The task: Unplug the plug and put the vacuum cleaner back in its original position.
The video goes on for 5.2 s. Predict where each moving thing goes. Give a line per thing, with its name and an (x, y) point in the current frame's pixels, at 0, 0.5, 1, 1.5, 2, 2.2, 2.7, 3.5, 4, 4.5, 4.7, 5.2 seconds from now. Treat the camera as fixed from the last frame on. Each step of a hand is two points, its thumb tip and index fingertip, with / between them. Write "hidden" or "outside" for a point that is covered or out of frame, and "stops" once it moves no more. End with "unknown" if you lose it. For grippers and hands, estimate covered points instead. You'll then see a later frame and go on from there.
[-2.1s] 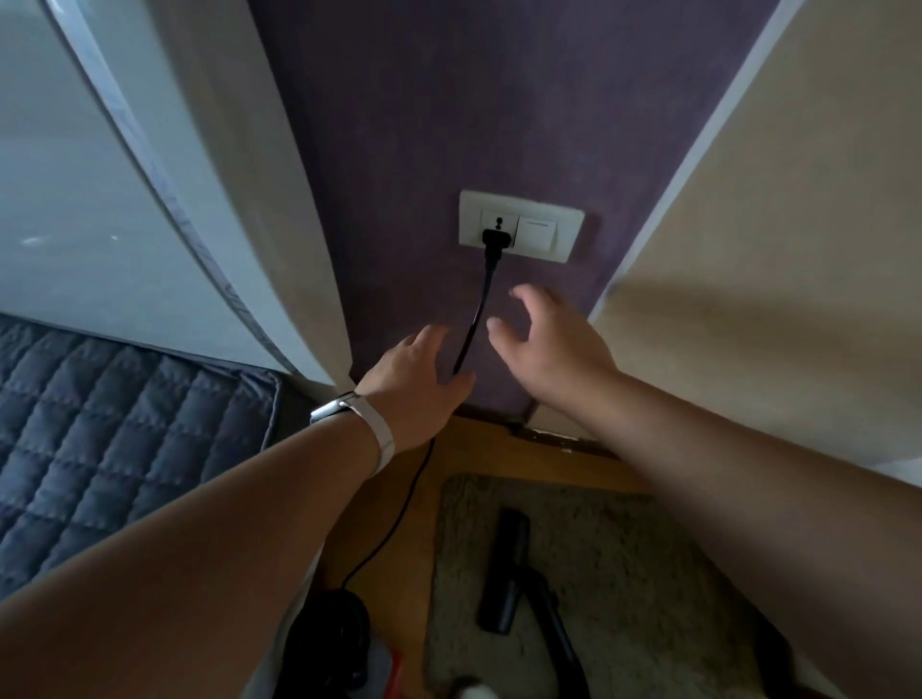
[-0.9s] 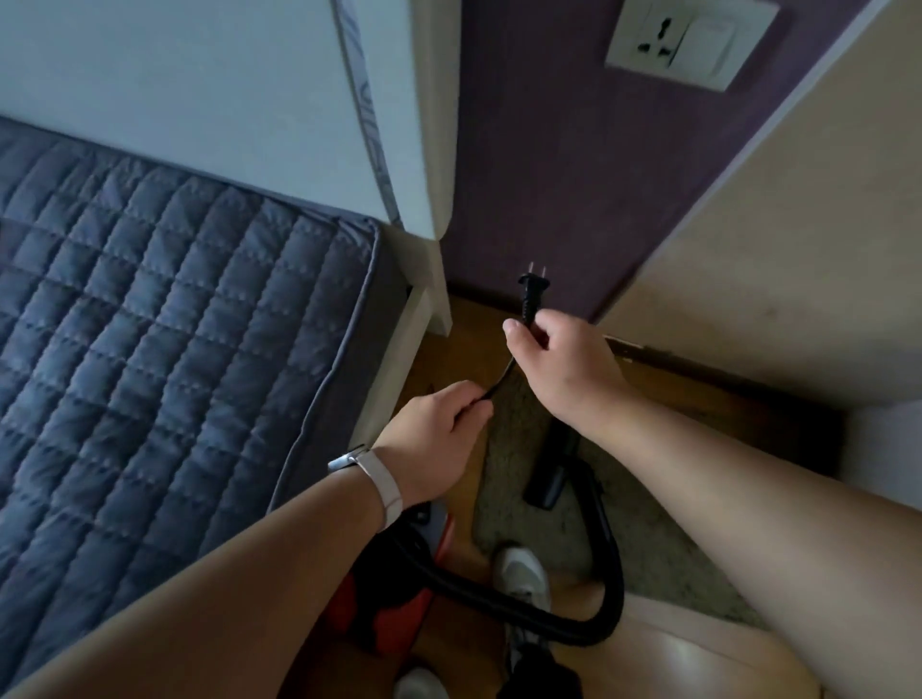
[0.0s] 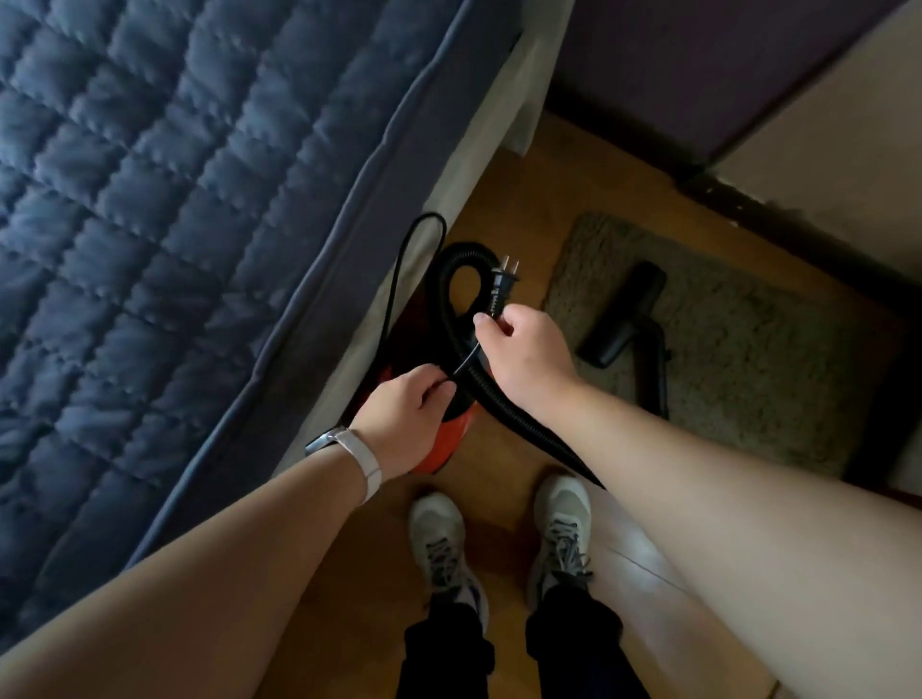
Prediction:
red and black vacuum cleaner with hose: (429, 396) (429, 396) (425, 400) (424, 408) (430, 423) (431, 446) hidden hidden hidden hidden hidden hidden
black power plug with cord: (501, 285) (456, 318) (465, 330) (468, 339) (477, 286) (484, 206) hidden hidden hidden hidden hidden hidden
left hand: (447, 380)/(451, 395) (419, 385)/(417, 391) (441, 383)/(433, 376) (450, 388)/(444, 387) (457, 375)/(432, 379) (466, 361)/(423, 356) unknown
right hand: (482, 312)/(510, 347) (447, 352)/(454, 341) (474, 409)/(490, 397) (497, 407)/(517, 401) (543, 398)/(578, 393) (607, 385)/(638, 366) unknown

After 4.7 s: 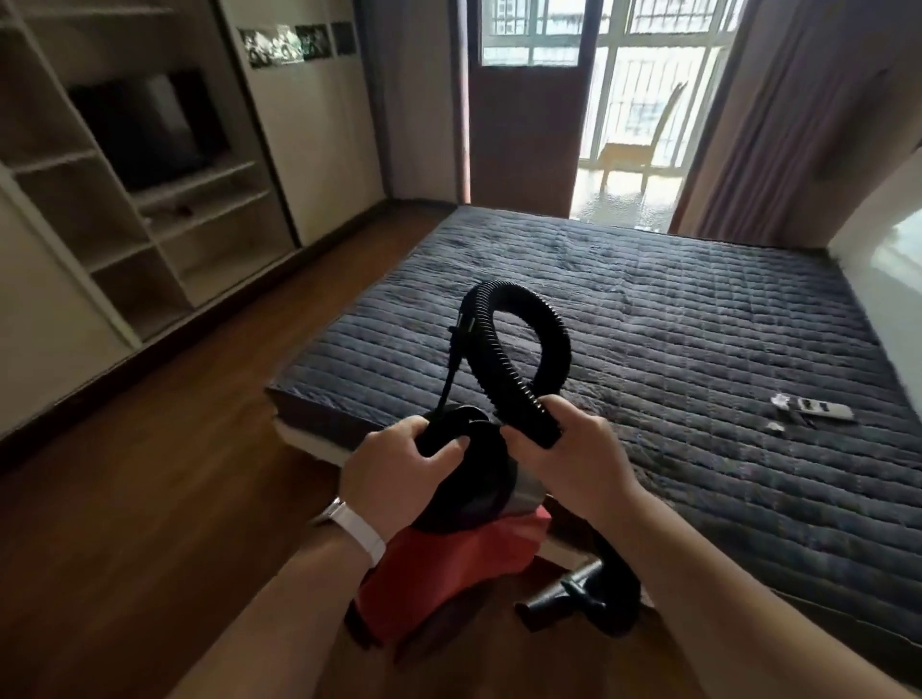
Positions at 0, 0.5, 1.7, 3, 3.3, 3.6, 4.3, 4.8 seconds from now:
red and black vacuum cleaner with hose: (447, 530) (185, 497) (25, 359) outside (15, 222) (38, 203) (121, 178) (182, 151)
black power plug with cord: (460, 343) (186, 337) (23, 301) (3, 208) (38, 193) (65, 175) (150, 159) (206, 135)
left hand: (465, 434)/(434, 452) (200, 413)/(175, 443) (10, 316)/(2, 342) outside (26, 199)/(16, 210) (53, 183)/(46, 193) (137, 161)/(138, 169) (197, 137)/(197, 144)
right hand: (503, 431)/(530, 428) (239, 401)/(254, 397) (31, 298)/(50, 298) (13, 208)/(22, 208) (46, 195)/(50, 193) (72, 179)/(77, 177) (154, 162)/(155, 160) (207, 138)/(206, 132)

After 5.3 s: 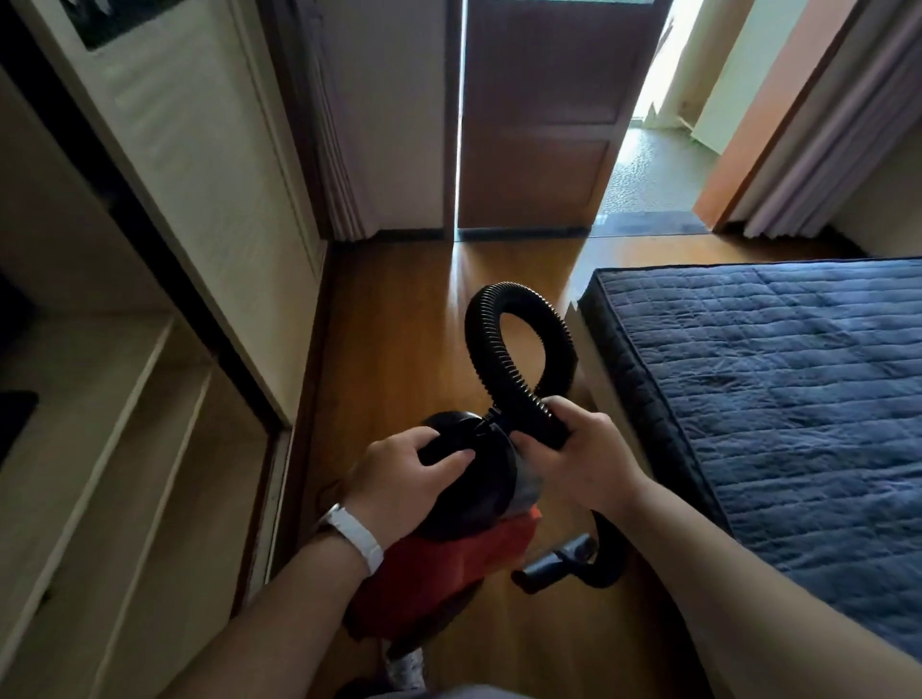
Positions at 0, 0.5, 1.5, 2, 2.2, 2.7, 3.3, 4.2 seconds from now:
red and black vacuum cleaner with hose: (444, 530) (398, 350) (459, 163) (476, 103) (494, 100) (556, 83) (606, 69) (701, 69)
black power plug with cord: (488, 421) (453, 287) (490, 130) (514, 87) (530, 86) (588, 72) (639, 56) (734, 65)
left hand: (469, 448)/(455, 448) (432, 294)/(419, 307) (477, 132)/(469, 143) (501, 87)/(495, 97) (519, 84)/(513, 92) (578, 71)/(569, 78) (629, 56)/(625, 63) (724, 62)/(715, 70)
right hand: (511, 438)/(528, 432) (471, 305)/(481, 304) (495, 124)/(503, 128) (519, 85)/(523, 82) (532, 80)/(535, 82) (593, 61)/(596, 66) (641, 52)/(645, 55) (739, 59)/(741, 68)

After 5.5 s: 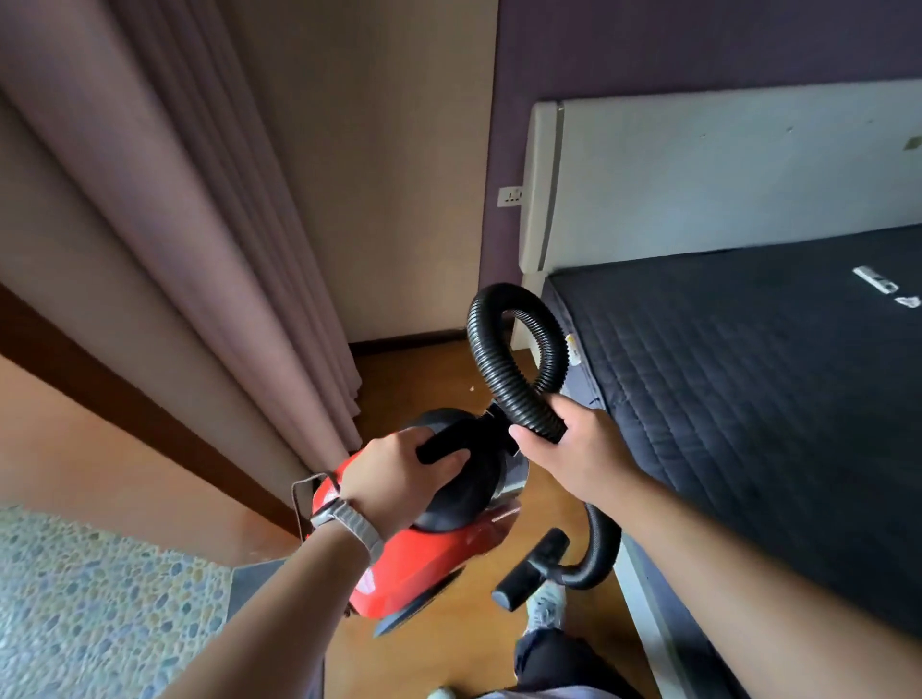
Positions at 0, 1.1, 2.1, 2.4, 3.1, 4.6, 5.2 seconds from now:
red and black vacuum cleaner with hose: (429, 522) (453, 299) (463, 356) (454, 385) (451, 403) (446, 405) (445, 409)
black power plug with cord: (490, 425) hidden hidden hidden hidden (427, 388) (415, 410)
left hand: (465, 447)/(435, 454) (459, 263)/(444, 278) (464, 336)/(458, 344) (457, 363)/(450, 368) (456, 379)/(450, 381) (407, 388)/(402, 401) (401, 418)/(402, 418)
right hand: (515, 431)/(528, 428) (488, 257)/(492, 253) (472, 325)/(478, 323) (465, 352)/(471, 350) (460, 374)/(467, 369) (451, 393)/(440, 386) (445, 408)/(446, 401)

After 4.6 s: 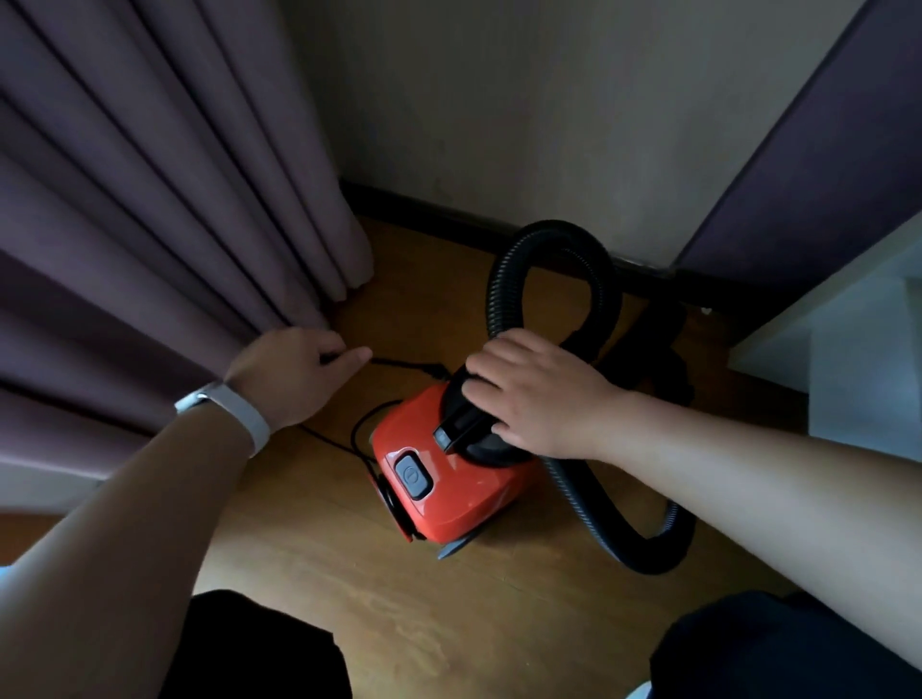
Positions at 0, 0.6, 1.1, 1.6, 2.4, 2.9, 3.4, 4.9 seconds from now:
red and black vacuum cleaner with hose: (458, 454) (456, 456) (500, 459) (510, 431) (528, 367) (530, 371) (513, 388) (551, 352)
black power plug with cord: (434, 370) (379, 409) (382, 411) hidden hidden hidden hidden hidden
left hand: (364, 343)/(341, 371) (324, 415)/(333, 411) (339, 402)/(350, 400) (369, 408)/(387, 405) (386, 427)/(394, 441) (404, 419)/(399, 424) (407, 412)/(400, 398) (423, 395)/(416, 405)
right hand: (493, 423)/(474, 384) (456, 457)/(474, 434) (507, 445)/(557, 413) (534, 412)/(575, 382) (555, 342)/(603, 327) (538, 331)/(600, 321) (523, 375)/(587, 351) (568, 311)/(619, 309)

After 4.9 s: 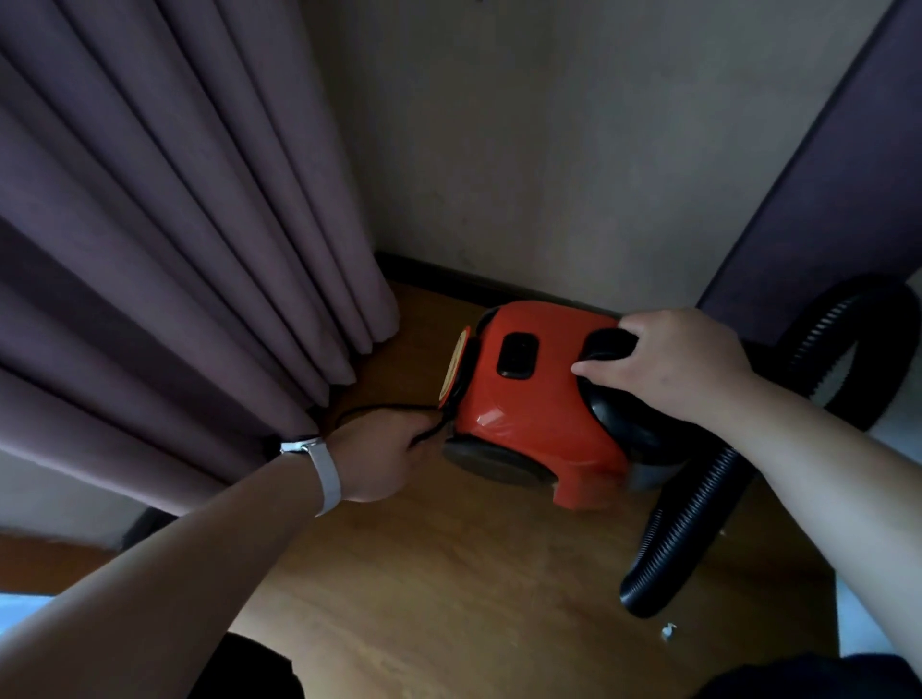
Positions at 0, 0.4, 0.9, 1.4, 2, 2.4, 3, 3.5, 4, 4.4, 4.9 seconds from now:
red and black vacuum cleaner with hose: (555, 401) (539, 408) (525, 427) (523, 434) (531, 410) (565, 391) (518, 432) (526, 445) (543, 399) (549, 403) (546, 440)
black power plug with cord: hidden (400, 472) (392, 478) (393, 480) (400, 524) (284, 626) (316, 588) (363, 573) (417, 517) (441, 487) (460, 546)
left hand: (439, 439)/(432, 449) (445, 429)/(431, 422) (407, 395)/(409, 390) (394, 395)/(415, 401) (402, 415)/(408, 434) (423, 444)/(415, 459) (422, 410)/(425, 402) (398, 398)/(407, 405) (417, 446)/(417, 460) (444, 451)/(440, 459) (467, 516)/(464, 521)
right hand: (568, 364)/(617, 363) (548, 393)/(588, 378) (549, 411)/(590, 390) (552, 413)/(594, 393) (565, 362)/(609, 364) (573, 346)/(616, 344) (536, 410)/(585, 392) (554, 416)/(598, 397) (566, 357)/(616, 360) (559, 369)/(604, 365) (545, 427)/(580, 409)

